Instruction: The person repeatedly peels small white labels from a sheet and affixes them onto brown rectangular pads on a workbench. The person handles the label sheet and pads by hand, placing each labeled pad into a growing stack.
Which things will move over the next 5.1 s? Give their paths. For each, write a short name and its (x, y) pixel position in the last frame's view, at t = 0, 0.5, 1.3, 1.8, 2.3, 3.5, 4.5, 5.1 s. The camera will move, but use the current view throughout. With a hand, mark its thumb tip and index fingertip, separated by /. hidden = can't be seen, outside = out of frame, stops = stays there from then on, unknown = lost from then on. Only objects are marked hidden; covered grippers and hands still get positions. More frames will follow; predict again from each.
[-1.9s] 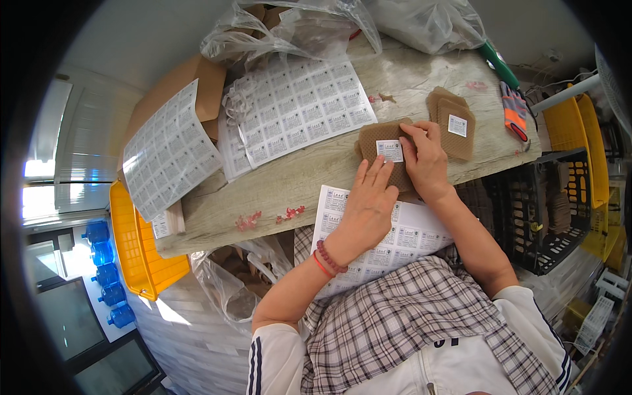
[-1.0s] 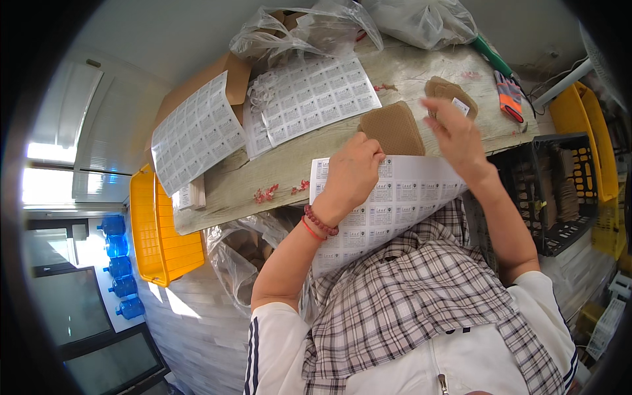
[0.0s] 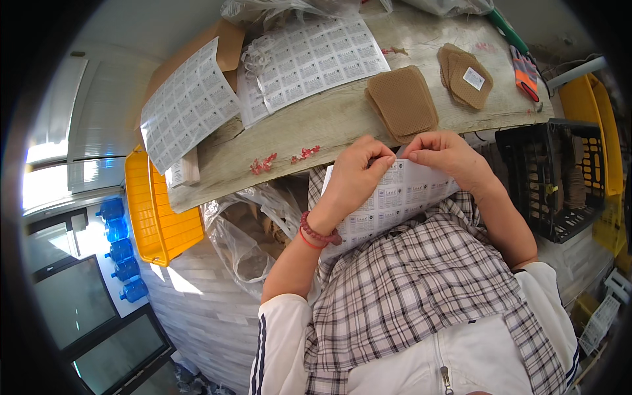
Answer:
white label sheet: (387, 200) (389, 199) (392, 196) (389, 197) (403, 185) stops
small white label: hidden hidden hidden (392, 169) (427, 113) (402, 94) stops
left hand: (389, 160)/(388, 160) (395, 162)/(392, 162) (390, 156)/(386, 157) (371, 159)/(368, 158) (390, 149)/(389, 147) (398, 148)/(398, 148) (402, 148)/(399, 147) (403, 146)/(399, 146)
right hand: (408, 157)/(404, 159) (411, 161)/(411, 160) (408, 162)/(410, 156) (409, 166)/(412, 161) (439, 108)/(439, 107) (412, 88)/(415, 87) (412, 89)/(409, 80) (411, 84)/(413, 81)

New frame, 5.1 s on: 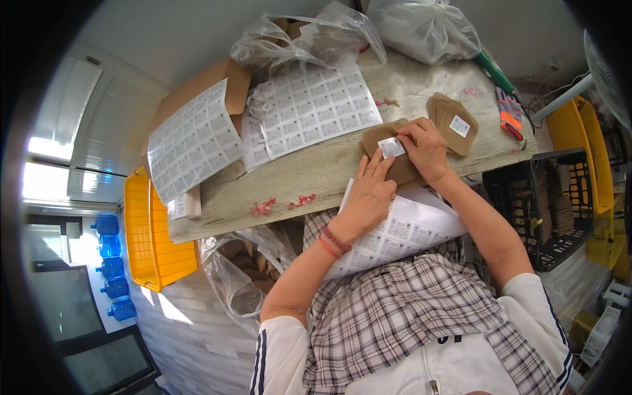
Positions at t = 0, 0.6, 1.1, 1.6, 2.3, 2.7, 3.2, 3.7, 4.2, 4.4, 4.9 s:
white label sheet: (397, 230) (393, 226) (378, 241) (380, 242) (380, 241) (380, 241) (380, 241) (376, 240) (394, 236) (400, 233) (400, 233)
brown pad: (391, 153) (458, 125) (465, 135) stops
small white label: (391, 147) (462, 121) (468, 132) stops
small white label: hidden hidden hidden hidden hidden hidden hidden (367, 218) (407, 163) (400, 148) (393, 147)
left hand: (392, 194)/(389, 194) (384, 186)/(382, 185) (368, 199)/(368, 199) (371, 204)/(371, 205) (376, 205)/(375, 207) (373, 205)/(373, 205) (373, 203)/(370, 204) (353, 203)/(350, 204) (379, 196)/(377, 193) (388, 195)/(389, 188) (387, 196)/(391, 189)
right hand: (401, 135)/(402, 132) (471, 107)/(472, 99) (386, 206)/(381, 197) (388, 206)/(384, 203) (390, 213)/(390, 202) (388, 212)/(389, 208) (385, 210)/(389, 210) (383, 215)/(387, 211) (419, 159)/(421, 159) (411, 139)/(412, 140) (404, 138)/(407, 136)

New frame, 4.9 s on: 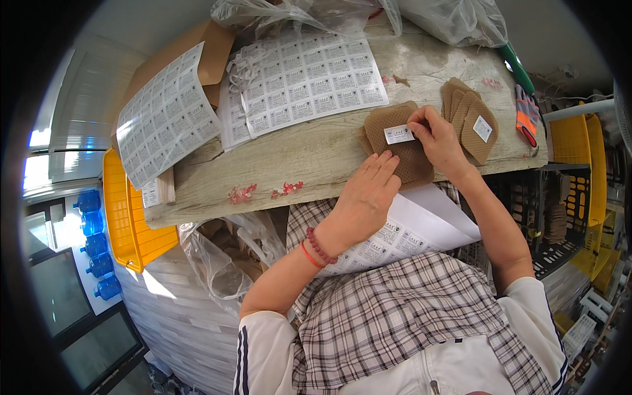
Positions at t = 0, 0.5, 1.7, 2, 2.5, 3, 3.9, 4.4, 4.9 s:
white label sheet: (400, 231) (400, 231) (400, 231) (400, 231) (400, 231) (400, 231) (380, 234) (374, 245) (374, 247)
brown pad: (399, 141) (399, 141) (399, 141) (399, 141) (396, 144) (399, 134) (470, 124) stops
small white label: (399, 134) (397, 134) (395, 134) (395, 133) (392, 136) (395, 126) (472, 121) stops
left hand: (386, 191)/(391, 183) (386, 191)/(386, 188) (388, 186)/(386, 184) (391, 186)/(387, 183) (388, 187)/(384, 184) (388, 187)/(384, 183) (363, 181)/(365, 180) (351, 220)/(352, 215) (349, 228)/(355, 218)
right hand: (411, 124)/(415, 122) (408, 125)/(413, 123) (405, 121)/(409, 117) (405, 120)/(409, 118) (404, 117)/(409, 105) (406, 112)/(411, 98) (381, 200)/(383, 189) (367, 223)/(361, 218) (366, 230)/(361, 224)

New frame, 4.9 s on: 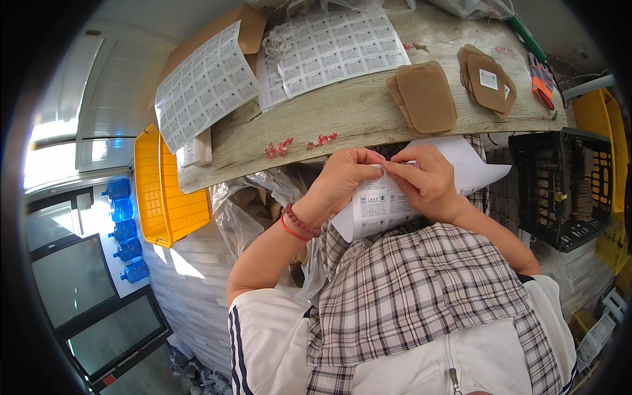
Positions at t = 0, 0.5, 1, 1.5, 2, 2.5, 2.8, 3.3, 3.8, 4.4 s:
white label sheet: (405, 195) (405, 194) (406, 199) (406, 200) (407, 198) (408, 195) (405, 196) (410, 186) (432, 175) (432, 175)
small white label: hidden hidden hidden hidden hidden (381, 185) (382, 185) (423, 147) (430, 98) (428, 98)
left hand: (381, 172)/(386, 164) (380, 171)/(384, 164) (384, 182)/(381, 181) (389, 184)/(388, 182) (387, 175)/(386, 176) (388, 164)/(389, 173) (390, 168)/(387, 176) (383, 152)/(381, 151) (411, 145)/(419, 138) (414, 144)/(420, 137)
right hand: (396, 174)/(391, 165) (393, 178)/(389, 167) (394, 175)/(392, 175) (398, 181)/(399, 177) (402, 178)/(397, 170) (400, 175)/(402, 170) (398, 179)/(400, 175) (438, 144)/(442, 137) (440, 90)/(442, 89) (438, 90)/(440, 88)

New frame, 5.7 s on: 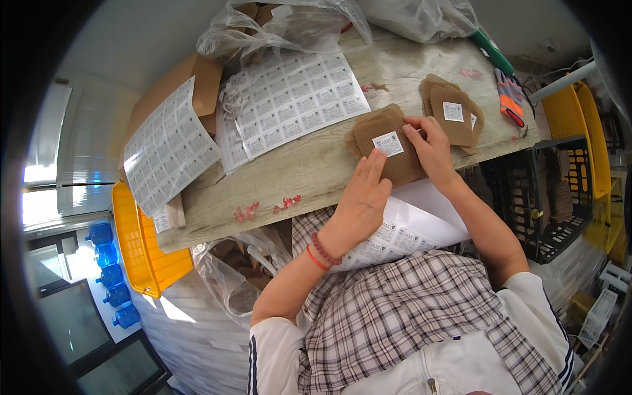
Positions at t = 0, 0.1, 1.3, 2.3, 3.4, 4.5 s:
white label sheet: (397, 229) (397, 229) (366, 248) (343, 255) (347, 247) (341, 231)
brown pad: (389, 148) (390, 148) (454, 116) stops
small white label: (388, 144) (388, 144) (456, 111) stops
small white label: hidden hidden hidden hidden (408, 226) (380, 143)
left hand: (379, 193)/(381, 190) (379, 194)/(380, 190) (297, 231)/(297, 231) (368, 236)/(370, 224) (373, 220)/(373, 223) (390, 203)/(384, 199)
right hand: (406, 130)/(407, 121) (403, 130)/(405, 123) (426, 226)/(426, 187) (420, 217)/(415, 203) (423, 221)/(429, 216) (388, 133)/(389, 130)

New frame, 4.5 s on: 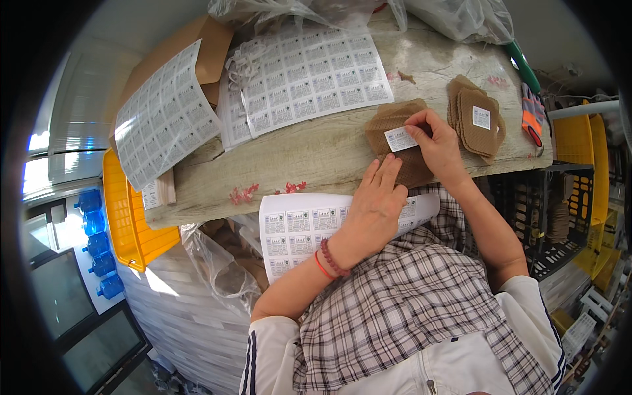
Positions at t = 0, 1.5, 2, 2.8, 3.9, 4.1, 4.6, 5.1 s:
white label sheet: (346, 225) (344, 229) (350, 232) (344, 235) (338, 239) (338, 238) (343, 240) (342, 244)
brown pad: (402, 144) (462, 134) (441, 142) (494, 125) stops
small white label: (401, 138) (468, 131) (444, 134) (496, 120) stops
left hand: (401, 202)/(395, 197) (402, 206)/(395, 203) (413, 212)/(402, 210) (398, 203)/(390, 199) (397, 210)/(395, 206) (398, 211)/(396, 207) (396, 209)/(394, 209) (400, 214)/(397, 212)
right hand: (408, 128)/(410, 124) (488, 108)/(490, 107) (458, 112)/(460, 110) (427, 165)/(441, 137) (415, 211)/(419, 204) (416, 210)/(421, 202) (423, 218)/(420, 215) (421, 219)/(421, 218)

